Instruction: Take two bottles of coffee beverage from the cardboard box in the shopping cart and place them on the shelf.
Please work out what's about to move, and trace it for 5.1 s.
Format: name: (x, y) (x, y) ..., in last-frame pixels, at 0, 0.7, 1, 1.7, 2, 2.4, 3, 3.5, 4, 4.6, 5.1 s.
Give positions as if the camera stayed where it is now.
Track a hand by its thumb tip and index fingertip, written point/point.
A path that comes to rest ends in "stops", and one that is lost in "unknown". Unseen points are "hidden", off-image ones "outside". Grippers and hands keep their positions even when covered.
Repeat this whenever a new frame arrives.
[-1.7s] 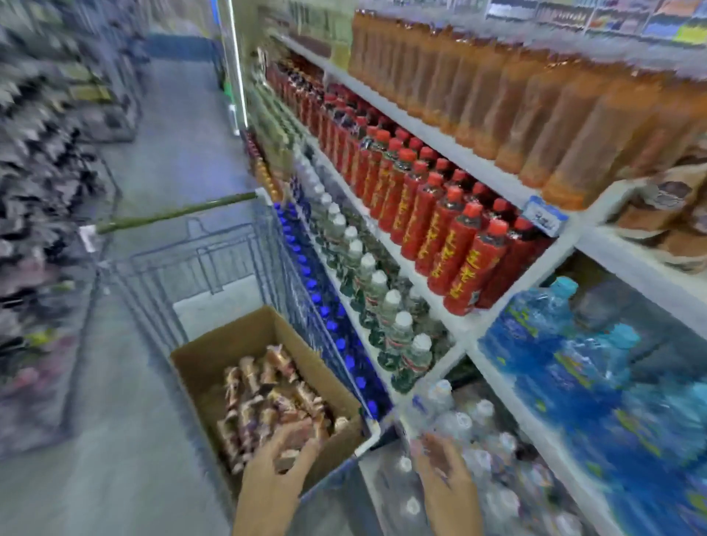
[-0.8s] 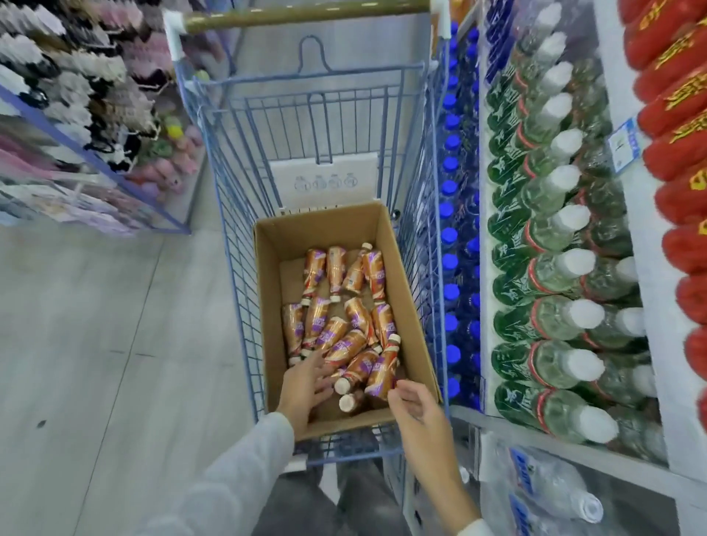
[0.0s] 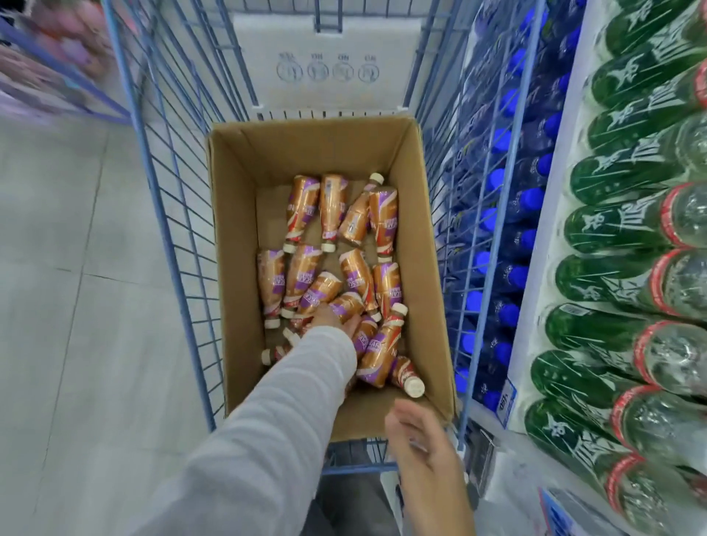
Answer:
Nescafe coffee bottle with purple label: (344, 307) (235, 328) (229, 343) (209, 350) (264, 401) outside hidden hidden hidden hidden hidden
Nescafe coffee bottle with purple label: (316, 296) (316, 296) (312, 314) (338, 319) (451, 496) hidden hidden hidden hidden hidden hidden
left hand: (376, 296)/(337, 287) (231, 332)/(234, 319) (215, 352)/(225, 335) (196, 395)/(219, 344) outside/(289, 453) unknown
right hand: (385, 416)/(389, 403) (316, 301)/(317, 274) (326, 314)/(316, 279) (301, 359)/(338, 300) (368, 507)/(389, 408) unknown

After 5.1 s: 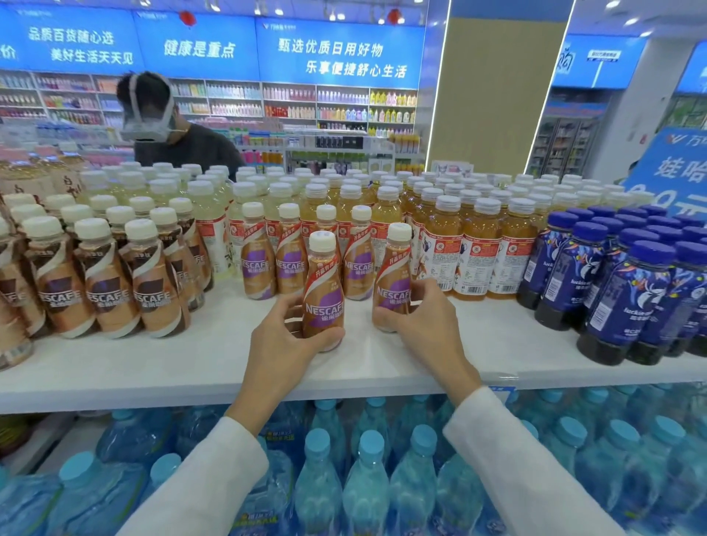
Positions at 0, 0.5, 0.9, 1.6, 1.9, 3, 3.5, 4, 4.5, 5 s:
Nescafe coffee bottle with purple label: (323, 292) (323, 292) (322, 292) (245, 267) stops
Nescafe coffee bottle with purple label: (392, 277) (392, 256) stops
left hand: (345, 326)/(309, 293) (342, 327)/(307, 294) (342, 327)/(308, 296) (266, 299)/(245, 274) (262, 297)/(236, 274) (262, 309)/(238, 286) (163, 530)/(160, 493) outside unknown
right hand: (373, 307)/(403, 280) (372, 284)/(403, 258) (374, 281)/(402, 260) (377, 280)/(403, 260) (376, 281)/(403, 261) (375, 297)/(404, 269) (320, 449)/(314, 407) unknown

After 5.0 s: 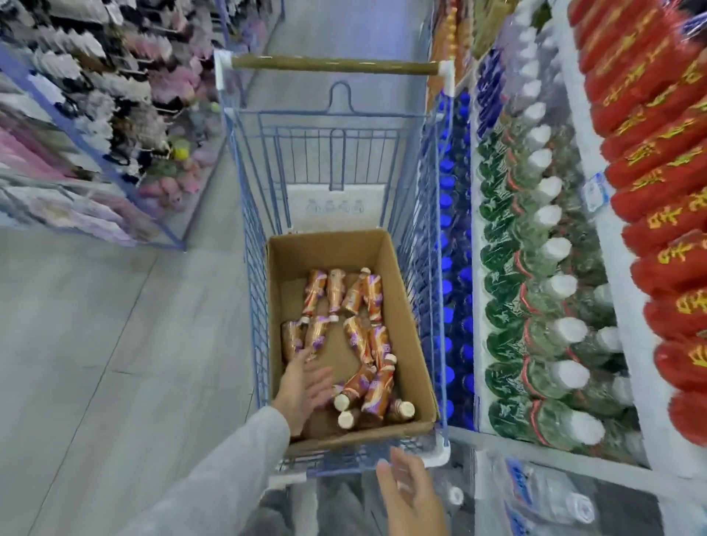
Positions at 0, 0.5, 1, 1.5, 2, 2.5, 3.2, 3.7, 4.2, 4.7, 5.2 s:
Nescafe coffee bottle with purple label: (316, 334) (317, 329) (334, 330) (276, 371) (269, 367) (285, 335) outside hidden hidden hidden hidden
Nescafe coffee bottle with purple label: (292, 340) (292, 340) (292, 340) (292, 340) (304, 358) (341, 310) outside hidden hidden hidden hidden
left hand: (313, 345)/(325, 363) (339, 318)/(311, 340) (331, 319)/(335, 327) (290, 366)/(284, 360) (282, 361)/(275, 357) (294, 352)/(293, 325) outside unknown

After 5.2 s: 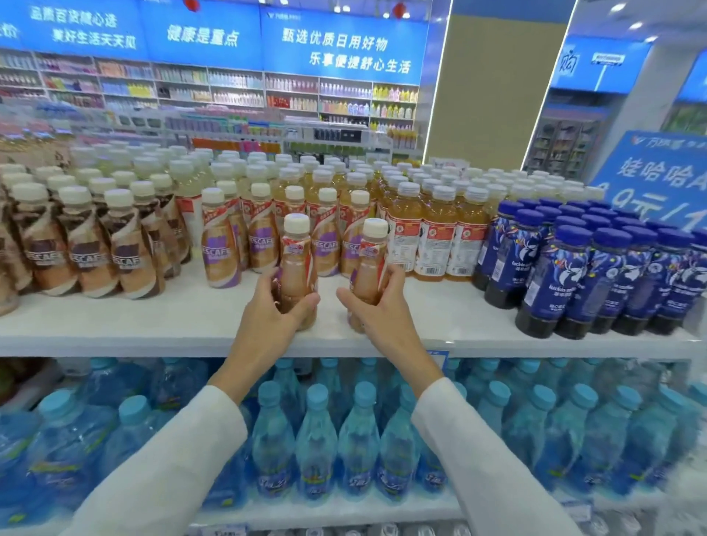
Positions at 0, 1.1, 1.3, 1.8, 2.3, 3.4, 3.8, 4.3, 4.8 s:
Nescafe coffee bottle with purple label: (296, 273) (303, 271) (283, 264) (255, 244) (253, 239) (253, 238) (252, 243) (252, 243) hidden
Nescafe coffee bottle with purple label: (368, 275) (344, 273) (321, 265) (291, 246) (289, 242) (288, 241) (288, 245) (288, 245) hidden
left hand: (319, 294)/(287, 267) (324, 311)/(289, 282) (304, 300)/(270, 278) (274, 276)/(246, 266) (269, 269)/(243, 263) (267, 268)/(240, 264) (254, 294)/(237, 288) (128, 512)/(122, 496) outside
right hand: (339, 292)/(378, 268) (332, 311)/(353, 280) (308, 301)/(331, 274) (280, 277)/(303, 257) (279, 271)/(303, 252) (275, 270)/(304, 250) (291, 312)/(305, 285) (231, 491)/(232, 454) outside

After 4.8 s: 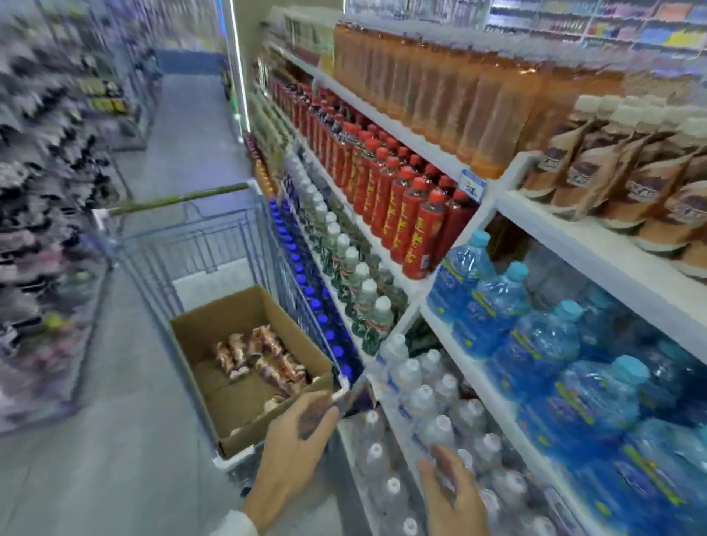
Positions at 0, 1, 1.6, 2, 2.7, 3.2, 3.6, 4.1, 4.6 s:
Nescafe coffee bottle with purple label: hidden (262, 337) (278, 369) (272, 370) (226, 367) (223, 352) (244, 299) (351, 302) (672, 478)
Nescafe coffee bottle with purple label: hidden (298, 388) (298, 388) (298, 388) (293, 377) (282, 347) (301, 298) (405, 342) outside
left hand: (331, 406)/(331, 392) (254, 348)/(261, 356) (273, 374)/(275, 360) (261, 377)/(264, 365) (237, 367)/(231, 389) (233, 349)/(228, 373) (256, 301)/(256, 312) (357, 311)/(359, 318) outside/(686, 522)
right hand: (411, 455)/(420, 442) (300, 360)/(303, 359) (300, 354)/(302, 353) (297, 358)/(299, 359) (278, 386)/(300, 380) (277, 349)/(284, 342) (298, 300)/(306, 291) (398, 341)/(413, 328) outside

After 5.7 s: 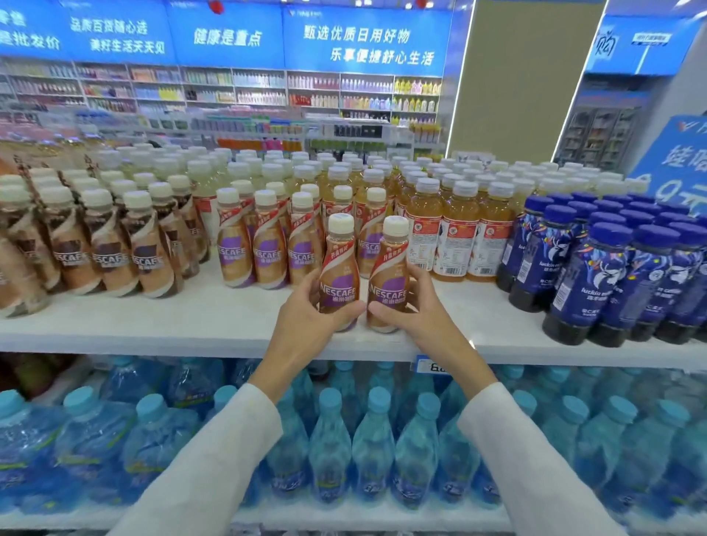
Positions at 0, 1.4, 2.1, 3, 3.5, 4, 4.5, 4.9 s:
Nescafe coffee bottle with purple label: (339, 273) (337, 245) (339, 241) (338, 244) (338, 244) hidden hidden hidden
Nescafe coffee bottle with purple label: (388, 275) (372, 250) (372, 245) (374, 247) (374, 247) hidden hidden hidden
left hand: (365, 303)/(334, 273) (347, 277)/(322, 260) (346, 272)/(324, 256) (323, 315)/(306, 303) outside outside outside outside
right hand: (370, 302)/(396, 265) (357, 281)/(381, 259) (357, 274)/(382, 254) (358, 327)/(367, 298) (235, 527)/(229, 497) outside outside outside

